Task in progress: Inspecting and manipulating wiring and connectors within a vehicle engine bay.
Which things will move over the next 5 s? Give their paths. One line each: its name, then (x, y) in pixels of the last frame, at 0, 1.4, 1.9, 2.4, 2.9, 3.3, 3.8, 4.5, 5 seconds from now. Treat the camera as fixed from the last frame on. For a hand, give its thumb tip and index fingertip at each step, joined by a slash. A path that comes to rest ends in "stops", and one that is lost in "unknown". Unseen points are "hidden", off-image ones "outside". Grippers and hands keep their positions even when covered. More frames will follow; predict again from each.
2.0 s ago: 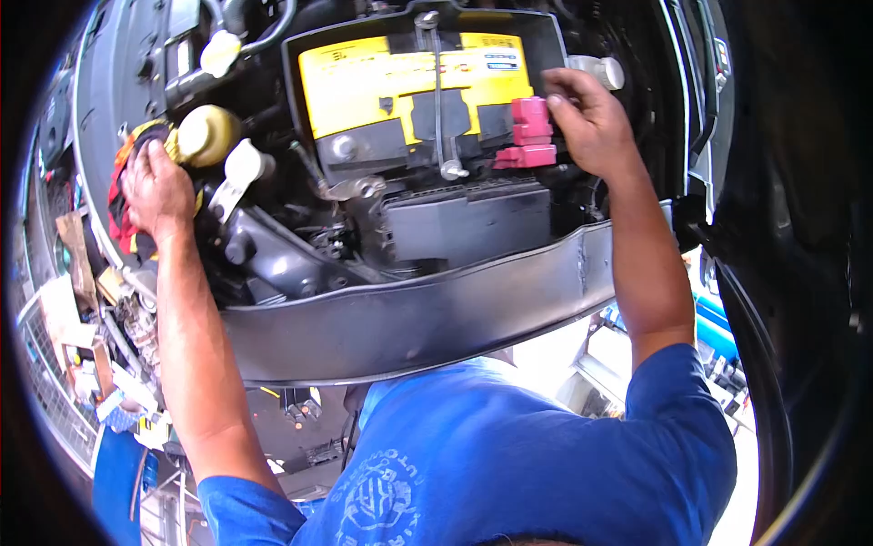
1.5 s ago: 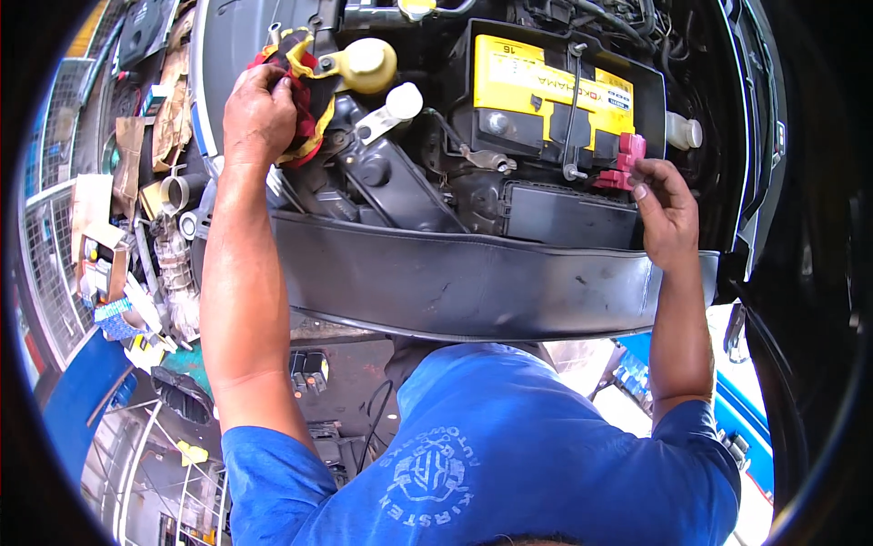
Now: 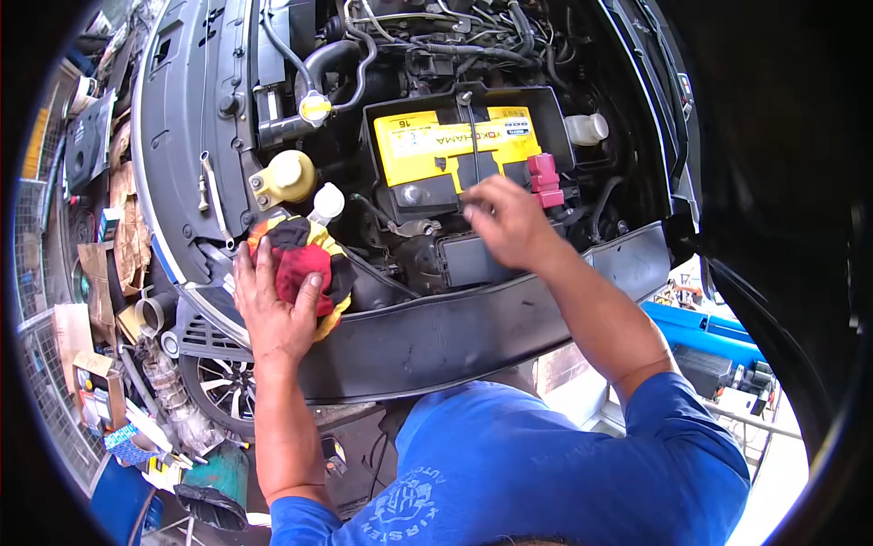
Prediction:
small black connector piece: hidden (435, 340) (438, 314) (437, 335) (447, 356) (460, 376) (471, 380) (468, 372) (481, 383)
left hand: (309, 280)/(267, 246) (420, 328)/(425, 309) (432, 322)/(420, 308) (440, 353)/(423, 329) (447, 368)/(436, 344) (454, 382)/(448, 373) (466, 387)/(465, 380) (461, 374)/(455, 373) (463, 384)/(463, 383)
right hand: (465, 223)/(458, 205) (448, 345)/(439, 338) (449, 332)/(436, 302) (456, 349)/(441, 321) (466, 370)/(449, 336) (473, 382)/(453, 344) (480, 386)/(462, 358) (482, 382)/(465, 354) (495, 378)/(480, 344)

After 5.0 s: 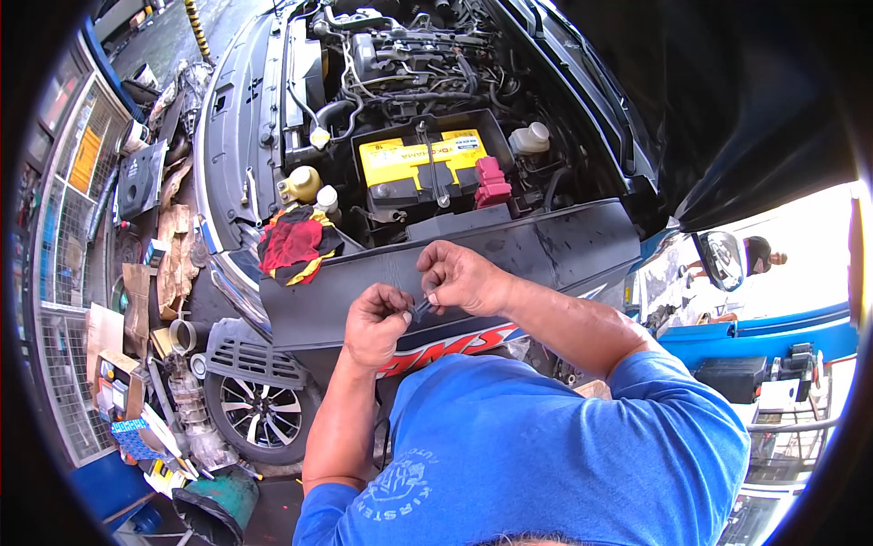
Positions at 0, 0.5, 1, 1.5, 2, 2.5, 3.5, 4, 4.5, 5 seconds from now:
small black connector piece: (420, 308) (418, 297) (413, 309) (413, 307) (411, 288) (416, 291) (434, 290) (452, 294) (455, 292) hidden
left hand: (407, 312)/(403, 305) (413, 304)/(410, 300) (411, 316)/(408, 309) (398, 316)/(390, 304) (392, 297)/(390, 288) (402, 296)/(400, 293) (421, 297)/(422, 298) (447, 297)/(437, 292) (449, 303)/(439, 297) (450, 298)/(443, 301)
right hand: (430, 301)/(417, 272) (426, 302)/(413, 278) (427, 314)/(408, 282) (426, 294)/(412, 264) (424, 273)/(415, 256) (426, 289)/(411, 264) (448, 290)/(426, 268) (466, 291)/(458, 283) (465, 295)/(459, 287) (443, 279)/(444, 286)

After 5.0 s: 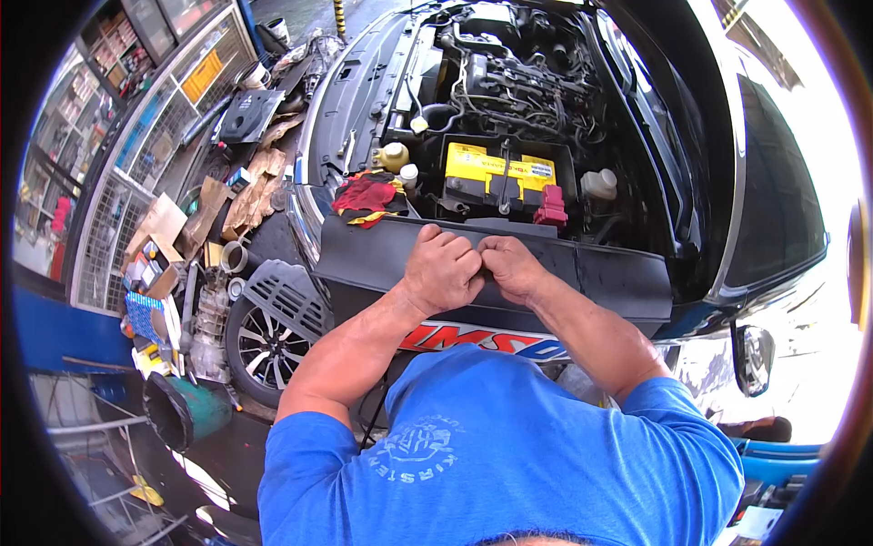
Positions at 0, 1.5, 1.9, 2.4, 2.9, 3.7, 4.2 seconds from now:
small black connector piece: hidden hidden hidden (458, 309) (463, 296) (403, 353) (411, 372)
left hand: (474, 271)/(467, 267) (445, 289)/(441, 289) (445, 303)/(443, 304) (452, 303)/(446, 302) (455, 307)/(455, 298) (404, 348)/(411, 349) (407, 389)/(410, 386)
right hand: (476, 259)/(475, 265) (459, 291)/(459, 287) (461, 314)/(457, 316) (471, 313)/(467, 312) (477, 299)/(474, 292) (407, 346)/(386, 355) (417, 376)/(403, 372)

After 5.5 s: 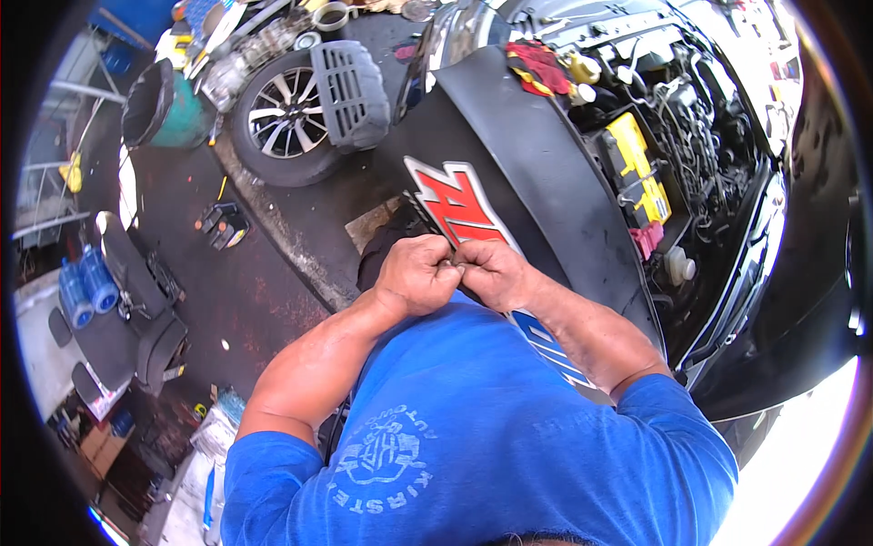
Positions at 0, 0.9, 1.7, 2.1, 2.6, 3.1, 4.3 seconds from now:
small black connector piece: (454, 261) (610, 185) (647, 238) (649, 239) (647, 234) (644, 233) (713, 222)
left hand: (449, 264)/(440, 263) (506, 70)/(496, 71) (559, 29)/(553, 28) (552, 36)/(546, 34) (555, 34)/(545, 30) (554, 30)/(546, 22) (686, 108)/(687, 105)
right hand: (457, 270)/(453, 276) (605, 196)/(602, 183) (639, 240)/(643, 229) (642, 240)/(645, 230) (642, 235)/(642, 227) (639, 234)/(639, 225) (713, 224)/(713, 223)

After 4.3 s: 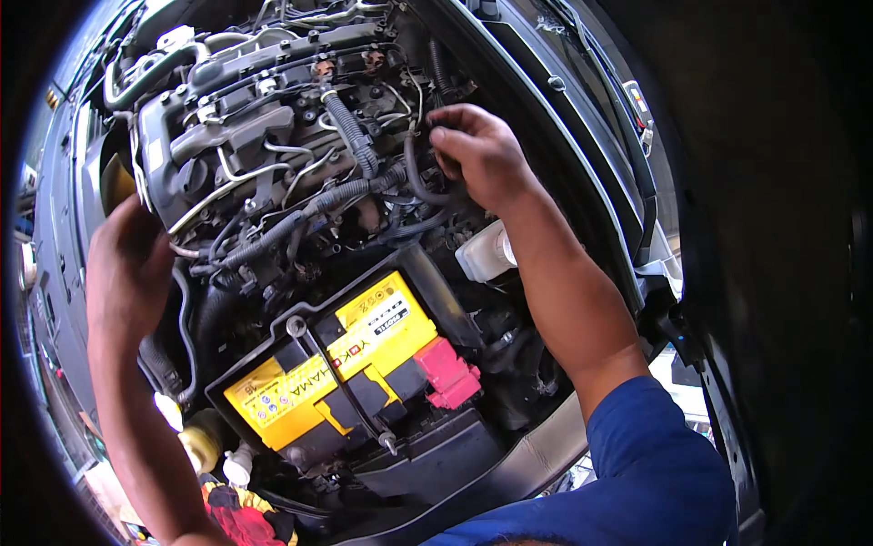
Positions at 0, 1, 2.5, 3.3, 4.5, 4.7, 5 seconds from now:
left hand: (157, 238)/(150, 232) (347, 61)/(346, 58) (368, 57)/(371, 39) (354, 67)/(349, 62) stops
right hand: (435, 135)/(428, 122) (386, 73)/(386, 42) (384, 52)/(384, 51) (366, 59)/(359, 69) (366, 56)/(354, 58) stops

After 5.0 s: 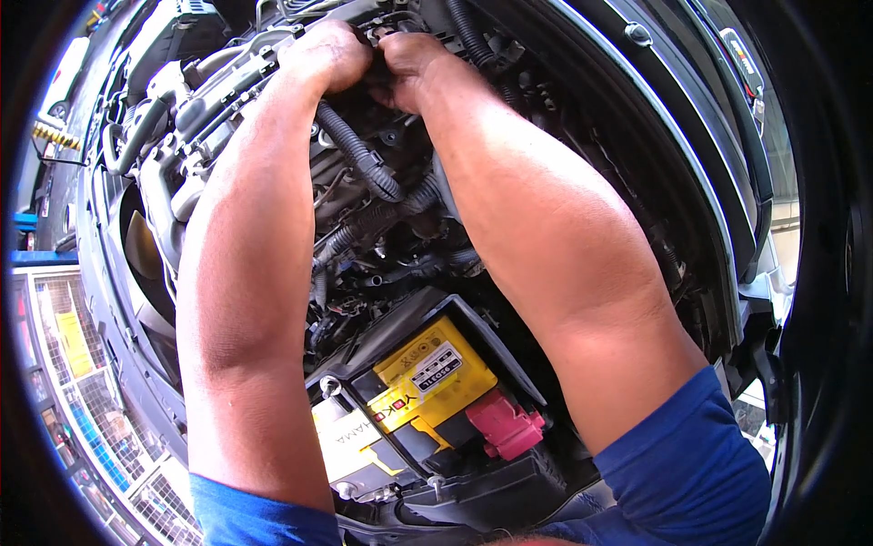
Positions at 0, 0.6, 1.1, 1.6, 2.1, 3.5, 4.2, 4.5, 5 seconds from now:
left hand: (360, 52)/(351, 48) (359, 45)/(347, 42) (359, 49)/(354, 41) (363, 52)/(351, 43) (357, 54)/(346, 52) (340, 35)/(330, 35) (355, 54)/(347, 49) (363, 45)/(344, 47) (335, 50)/(328, 52)
right hand: (374, 33)/(357, 39) (365, 49)/(352, 49) (376, 65)/(375, 69) (375, 58)/(371, 61) (369, 44)/(366, 45) (367, 71)/(368, 64) (385, 27)/(385, 34) (390, 42)/(377, 44) (379, 40)/(371, 34)

